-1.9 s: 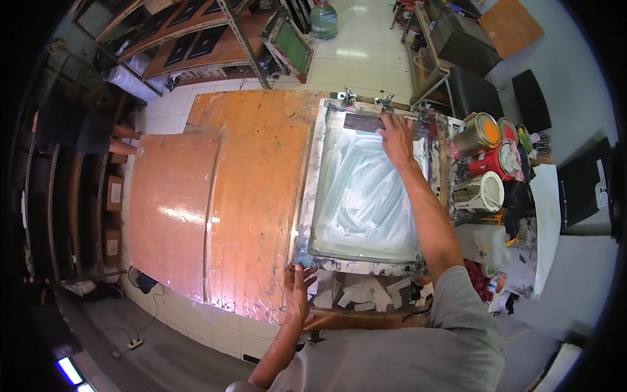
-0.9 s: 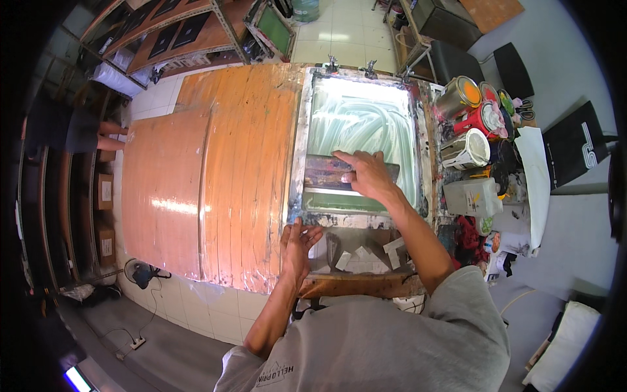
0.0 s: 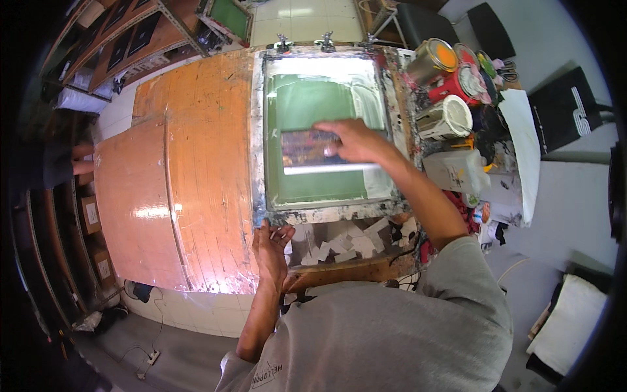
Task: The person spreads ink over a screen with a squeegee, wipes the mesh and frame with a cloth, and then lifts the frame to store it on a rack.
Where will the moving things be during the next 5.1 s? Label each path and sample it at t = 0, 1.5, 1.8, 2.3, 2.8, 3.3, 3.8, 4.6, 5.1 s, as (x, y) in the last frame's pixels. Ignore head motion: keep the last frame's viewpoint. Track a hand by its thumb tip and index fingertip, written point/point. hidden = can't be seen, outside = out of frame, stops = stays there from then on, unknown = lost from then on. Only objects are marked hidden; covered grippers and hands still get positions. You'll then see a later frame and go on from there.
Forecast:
wooden squeegee with orange blade: (328, 150) (325, 179) (318, 158) (312, 62) (309, 80) (337, 94) (308, 92) (268, 106) (253, 124)
white and pink rag: (471, 82) (471, 82) (471, 82) (471, 82) (471, 82) (467, 80) (464, 78) (410, 117) (333, 106)
left hand: (262, 223)/(273, 224) (264, 219)/(275, 219) (264, 219)/(276, 221) (266, 227)/(271, 231) (246, 192)/(234, 179) (315, 113)/(299, 112) (302, 116)/(299, 117) (265, 133)/(265, 134) (253, 148)/(255, 151)
right hand: (329, 153)/(315, 128) (326, 183)/(312, 160) (318, 161)/(304, 141) (314, 62)/(301, 48) (309, 78)/(287, 61) (462, 57)/(459, 45) (474, 88)/(472, 83) (412, 107)/(407, 101) (342, 111)/(334, 97)

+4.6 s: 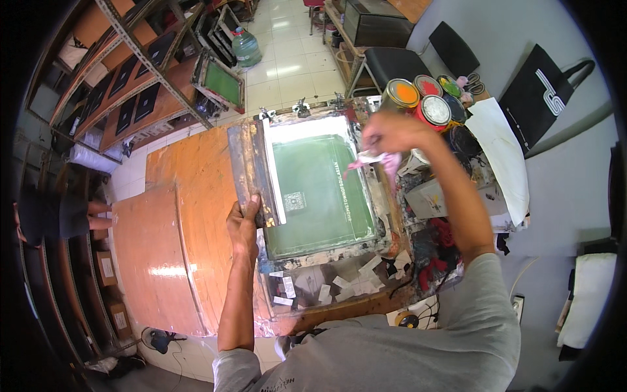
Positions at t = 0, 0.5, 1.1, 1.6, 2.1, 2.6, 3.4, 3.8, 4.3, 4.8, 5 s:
wooden squeegee with orange blade: (257, 173) (247, 189) (273, 168) (275, 168) (274, 160) (259, 130) (293, 161) (286, 159) (254, 131) (237, 143) (253, 167)
white and pink rag: (377, 162) (317, 164) (300, 140) (292, 133) (286, 131) (290, 153) (304, 124) (292, 130) (291, 154) (380, 103) (432, 101)
left hand: (256, 197)/(258, 197) (249, 210)/(252, 212) (275, 188)/(271, 200) (282, 188)/(272, 195) (279, 174)/(271, 185) (265, 141)/(259, 151) (300, 178)/(291, 190) (297, 178)/(288, 188) (264, 142)/(256, 153) (233, 157)/(238, 158) (245, 187)/(253, 189)
right hand: (376, 153)/(371, 148) (324, 167)/(315, 156) (299, 139)/(295, 134) (289, 122)/(291, 122) (281, 121)/(282, 123) (288, 141)/(292, 147) (300, 114)/(304, 113) (286, 120)/(289, 121) (288, 147)/(290, 147) (383, 101)/(385, 100) (437, 95)/(441, 93)

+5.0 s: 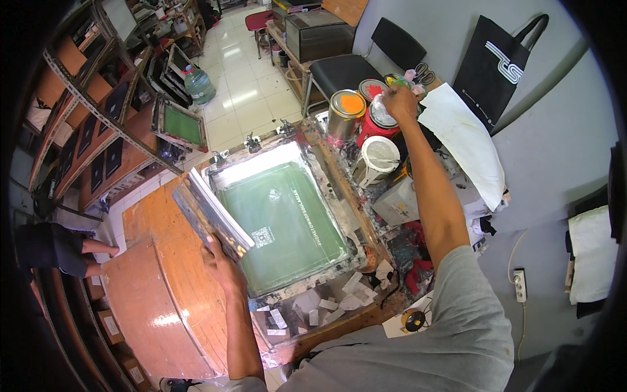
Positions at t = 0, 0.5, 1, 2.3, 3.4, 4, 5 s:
wooden squeegee with orange blade: (213, 216) (240, 262) (250, 287) (274, 295) (281, 261) (310, 275) (252, 252)
white and pink rag: (380, 104) (389, 117) stops
black cloth: hidden (428, 248) (428, 248) (430, 247) (329, 297) (335, 228) (298, 258)
left hand: (209, 237)/(218, 236) (245, 282)/(242, 271) (251, 302)/(248, 292) (274, 308)/(273, 306) (283, 278)/(279, 278) (317, 295)/(307, 293) (253, 264)/(258, 263)
right hand: (383, 97)/(387, 93) (439, 112)/(439, 98) (389, 278)/(389, 269) (443, 247)/(444, 246) (334, 301)/(333, 293) (337, 222)/(333, 205) (299, 270)/(298, 259)

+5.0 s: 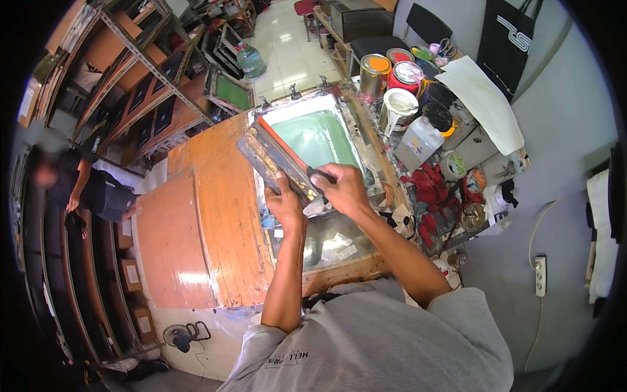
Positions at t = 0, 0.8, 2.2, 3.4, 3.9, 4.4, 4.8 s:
wooden squeegee with orange blade: (279, 165) (303, 185) (227, 136) (300, 198) (285, 189) (282, 187) (281, 184)
white and pink rag: (408, 72) (408, 72) (413, 72) (306, 150) (310, 188) (296, 175) (288, 158)
black cloth: (318, 177) (279, 220) (438, 202) stops
left hand: (278, 173)/(283, 178) (288, 205)/(311, 205) (199, 157)/(198, 141) (282, 181)/(273, 175) (267, 174)/(265, 167) (266, 173)/(261, 166) (260, 169)/(260, 164)
right hand: (316, 178)/(317, 171) (284, 221)/(281, 213) (420, 79)/(421, 71) (312, 152)/(302, 143) (314, 187)/(306, 180) (302, 166)/(294, 162) (295, 160)/(289, 157)

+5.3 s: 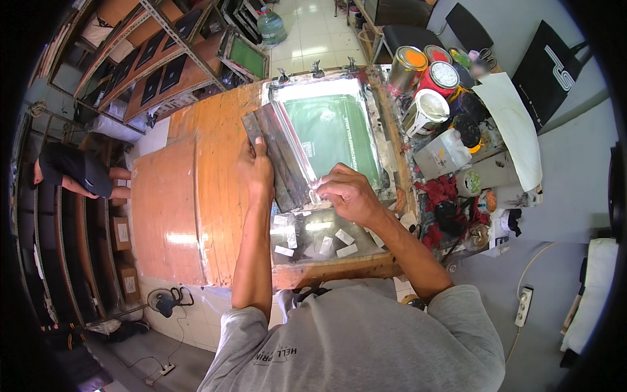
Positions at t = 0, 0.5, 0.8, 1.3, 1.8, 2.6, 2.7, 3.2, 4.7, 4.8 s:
wooden squeegee with orange blade: (281, 157) (293, 165) (269, 156) (255, 148) (274, 166) (281, 193) (285, 193) (350, 214) (308, 188) (311, 198)
white and pink rag: (317, 191) (295, 116) (307, 181) (421, 109) (447, 75) stops
small black rag: (396, 224) (396, 224) (396, 224) (396, 224) (396, 224) (401, 224) (415, 216) (363, 161) (338, 153) (315, 148)
left hand: (259, 139)/(260, 133) (268, 145)/(267, 137) (248, 143)/(250, 136) (230, 139)/(237, 134) (253, 158)/(260, 154) (259, 184)/(270, 177) (264, 186)/(272, 179) (338, 198)/(333, 189) (287, 179)/(287, 177) (297, 186)/(290, 183)
right hand: (327, 192)/(320, 191) (301, 119)/(296, 115) (315, 178)/(309, 179) (428, 111)/(424, 103) (465, 74)/(464, 63) (404, 229)/(408, 218) (416, 220)/(419, 211) (370, 173)/(368, 159) (346, 153)/(338, 136) (326, 149)/(318, 135)

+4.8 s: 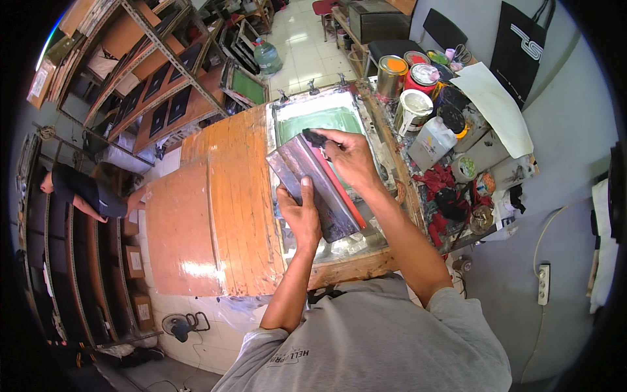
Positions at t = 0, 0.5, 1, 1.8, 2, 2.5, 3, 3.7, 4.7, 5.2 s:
wooden squeegee with orange blade: (316, 188) (300, 188) (255, 187) (290, 193) (291, 193) (316, 208) (323, 246) (345, 341) hidden hidden
small black rag: (315, 138) (287, 147) (331, 212) (331, 172) (318, 180) (291, 196) (333, 205) hidden hidden hidden
left hand: (303, 177)/(298, 178) (285, 178)/(282, 180) (237, 181)/(244, 174) (282, 176)/(296, 177) (287, 178)/(316, 173) (304, 196)/(339, 196) (318, 230)/(312, 217) (352, 342)/(350, 320) (252, 263)/(248, 261) (252, 266)/(247, 263)
right hand: (325, 142)/(318, 132) (295, 157)/(298, 149) (332, 207)/(333, 201) (334, 160)/(324, 181) (303, 223)/(297, 214) (298, 203)/(303, 192) (348, 201)/(341, 195) (376, 338)/(376, 331) (350, 271)/(349, 271) (344, 269)/(344, 267)

